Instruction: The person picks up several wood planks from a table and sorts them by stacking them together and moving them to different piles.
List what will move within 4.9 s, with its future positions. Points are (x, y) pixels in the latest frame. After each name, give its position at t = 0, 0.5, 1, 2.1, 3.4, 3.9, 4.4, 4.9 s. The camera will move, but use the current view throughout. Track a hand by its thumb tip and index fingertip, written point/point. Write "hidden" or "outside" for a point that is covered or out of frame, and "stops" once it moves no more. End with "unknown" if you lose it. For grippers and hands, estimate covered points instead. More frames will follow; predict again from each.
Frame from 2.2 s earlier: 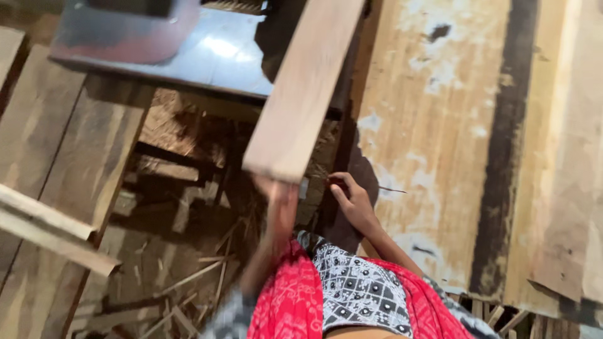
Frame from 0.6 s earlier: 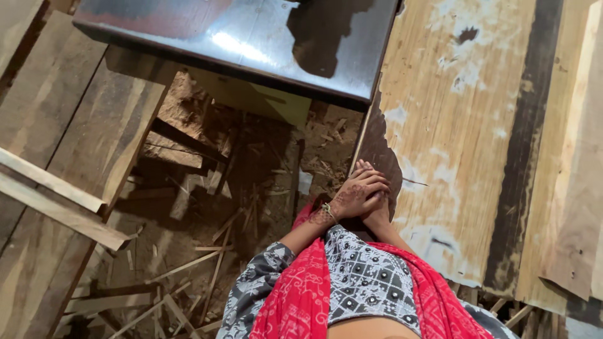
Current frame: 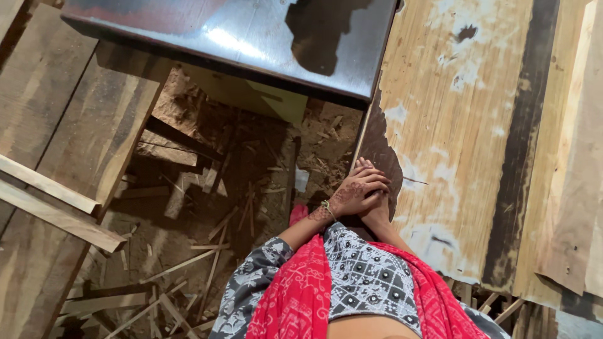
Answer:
pale pinkish wood plank: hidden hidden hidden hidden hidden hidden (216, 46) (209, 65)
narrow pale wood batten: hidden hidden hidden hidden hidden hidden (241, 44) (237, 60)
left hand: (382, 195)/(386, 190) (379, 195)/(384, 190) (358, 181)/(355, 158) (352, 189)/(340, 177) (348, 184)/(341, 177) (348, 184)/(341, 177) (279, 103)/(261, 103) (219, 107)/(221, 110)
right hand: (353, 190)/(359, 164) (354, 188)/(358, 162) (354, 185)/(357, 159) (349, 146)/(367, 121) (350, 146)/(366, 123) (351, 146)/(367, 122) (350, 144)/(367, 120) (349, 134)/(357, 119)

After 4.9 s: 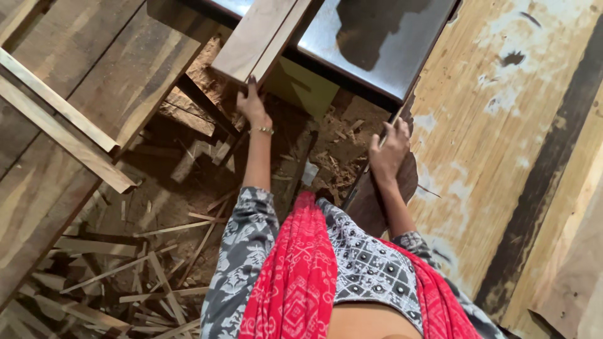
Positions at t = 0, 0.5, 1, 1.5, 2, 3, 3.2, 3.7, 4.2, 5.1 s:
pale pinkish wood plank: (256, 33) (247, 43) (247, 43) (247, 43) (247, 43) (402, 143) (488, 170) outside outside outside
narrow pale wood batten: (283, 36) (293, 64) (278, 130) (123, 158) (91, 123) (145, 95) stops
light plank with cream grain: (598, 328) (598, 328) (598, 328) (598, 328) (598, 328) (598, 328) (598, 328) (598, 328) outside outside
left hand: (253, 79)/(252, 83) (250, 136)/(243, 128) (268, 241)/(247, 228) (191, 192)/(166, 199) (161, 125)/(137, 133) (237, 217)/(232, 205) (321, 200)/(313, 189) (509, 257)/(517, 236) (521, 272)/(545, 227) (500, 265)/(526, 231)
right hand: (375, 134)/(387, 121) (304, 61)/(304, 67) (262, 197)/(260, 178) (270, 129)/(275, 115) (281, 88)/(286, 82) (352, 168)/(351, 156) (444, 168)/(445, 156) (582, 243)/(602, 231) outside outside

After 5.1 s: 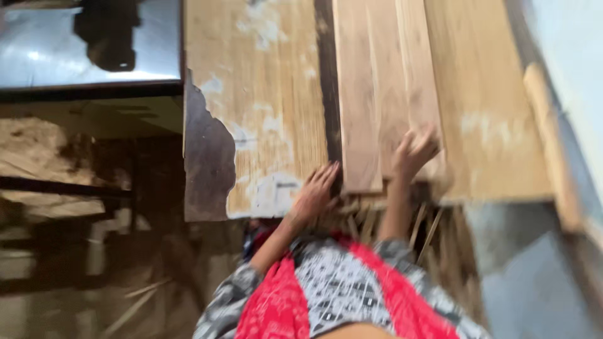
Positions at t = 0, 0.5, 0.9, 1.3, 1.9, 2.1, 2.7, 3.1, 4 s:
left hand: (340, 199)/(336, 163) (216, 204)/(199, 189) (219, 201)/(194, 191) (235, 222)/(218, 194) (241, 216)/(229, 186) (246, 215)/(231, 186) (244, 215)/(229, 184) (244, 215)/(232, 182) (247, 215)/(234, 183)
right hand: (410, 129)/(434, 122) (224, 220)/(214, 200) (212, 193)/(203, 175) (213, 179)/(198, 160) (208, 178)/(193, 161) (211, 178)/(192, 165) (214, 181)/(197, 170) (215, 176)/(200, 166) (212, 180)/(198, 174)

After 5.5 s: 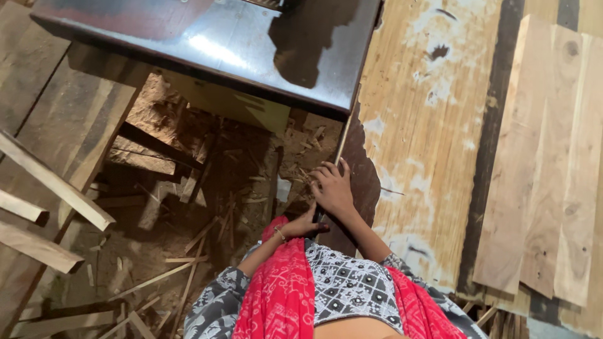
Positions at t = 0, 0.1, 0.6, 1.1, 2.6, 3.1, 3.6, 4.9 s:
pale pinkish wood plank: (515, 155) (515, 155) (515, 155) (515, 155) (515, 155) (515, 155) (523, 151) (526, 160)
light plank with cream grain: (583, 169) (583, 169) (583, 169) (583, 169) (583, 169) (583, 169) (602, 165) (594, 173)
left hand: (328, 229)/(321, 194) (327, 229)/(322, 194) (326, 228)/(320, 194) (326, 227)/(319, 194) (320, 232)/(313, 195) (315, 231)/(309, 196) (306, 231)/(298, 202) (302, 236)/(295, 200)
right hand: (313, 184)/(312, 174) (314, 184)/(312, 174) (314, 183)/(313, 173) (313, 182)/(313, 172) (436, 187)/(461, 183) (457, 158)/(475, 149) (463, 133)/(473, 120) (479, 124)/(503, 119)

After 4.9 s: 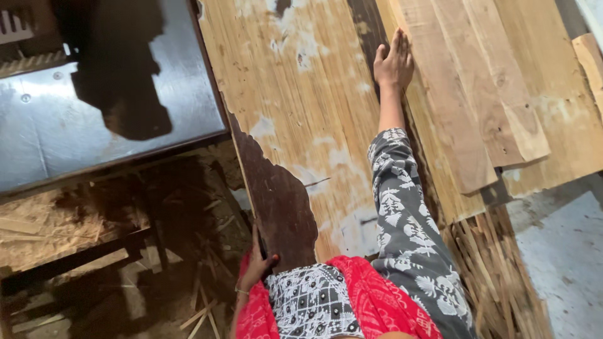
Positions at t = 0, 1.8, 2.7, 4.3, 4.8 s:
pale pinkish wood plank: (438, 71) (423, 36) stops
brown plank with a dark knot: (473, 58) (442, 36) stops
light plank with cream grain: (504, 55) (472, 23) stops
wide plank with swirling grain: hidden hidden (98, 126) (190, 193) (92, 37)
left hand: (277, 258)/(255, 223) (273, 213)/(259, 195) (124, 143)/(108, 171) outside (125, 85)/(111, 89)
right hand: (382, 45)/(402, 27) (278, 137)/(275, 114) (235, 181)/(225, 168) (228, 204)/(226, 189) (270, 163)/(266, 139)

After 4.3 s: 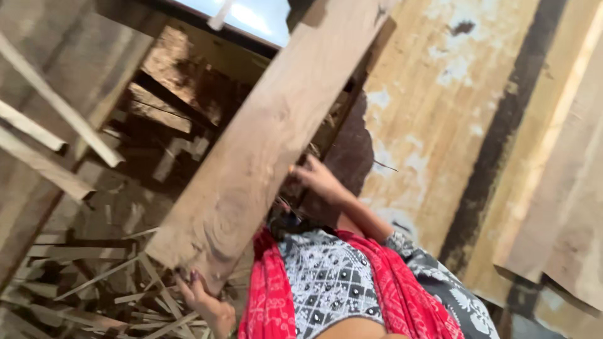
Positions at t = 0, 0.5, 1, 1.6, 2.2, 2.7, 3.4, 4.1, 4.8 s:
wide plank with swirling grain: (273, 137) outside hidden hidden hidden hidden hidden hidden hidden
thin flat wood offcut: (221, 13) (221, 13) (221, 13) (221, 13) (221, 13) (221, 13) outside hidden hidden
left hand: (215, 281)/(198, 268) (294, 25)/(278, 21) (347, 87)/(354, 72) (311, 190)/(303, 161) (295, 190)/(290, 166) (278, 166)/(278, 137) (133, 61)/(137, 39) (161, 304)/(150, 307) (303, 178)/(297, 153)
right hand: (294, 167)/(296, 155) (354, 160)/(365, 139) (358, 159)/(365, 142) (345, 160)/(354, 141) (290, 172)/(289, 156) (285, 171)/(285, 158) (282, 166)/(282, 157) (293, 160)/(292, 154) (288, 167)/(288, 144)

